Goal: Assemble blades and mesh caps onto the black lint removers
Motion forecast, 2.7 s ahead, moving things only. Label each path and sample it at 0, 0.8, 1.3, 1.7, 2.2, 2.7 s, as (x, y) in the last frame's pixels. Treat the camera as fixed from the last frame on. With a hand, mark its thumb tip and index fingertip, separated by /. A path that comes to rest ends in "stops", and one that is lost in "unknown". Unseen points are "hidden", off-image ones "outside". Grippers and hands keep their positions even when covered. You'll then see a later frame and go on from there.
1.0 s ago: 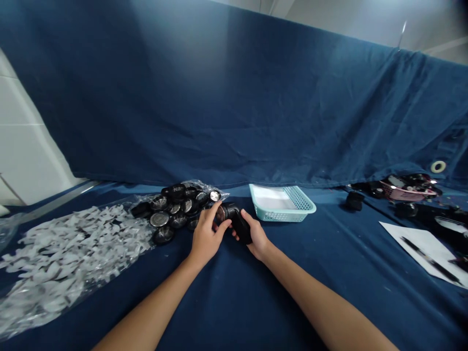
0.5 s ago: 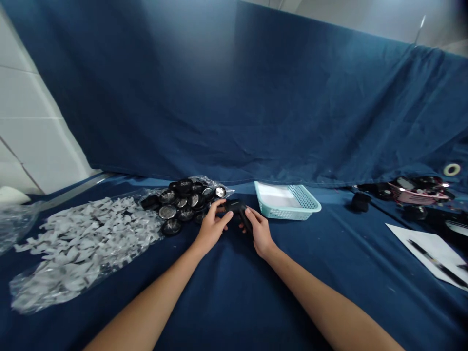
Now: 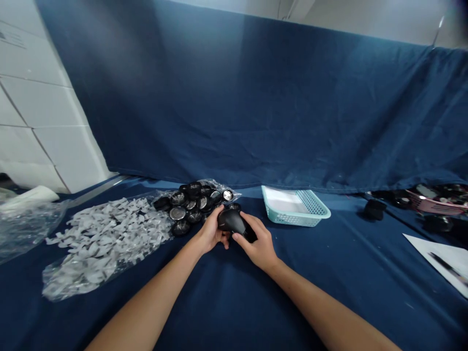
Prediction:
black lint remover with mesh cap: (235, 223) (231, 221) (234, 222) (238, 219) (250, 227) (249, 228)
left hand: (224, 206)/(232, 225) (218, 208)/(221, 220) (220, 206)/(226, 219) (223, 207)/(232, 215) (234, 216)/(230, 207) (233, 222)/(238, 212)
right hand: (237, 235)/(241, 212) (234, 233)/(238, 211) (236, 232)/(241, 210) (242, 226)/(246, 211) (259, 213)/(241, 221) (255, 214)/(240, 224)

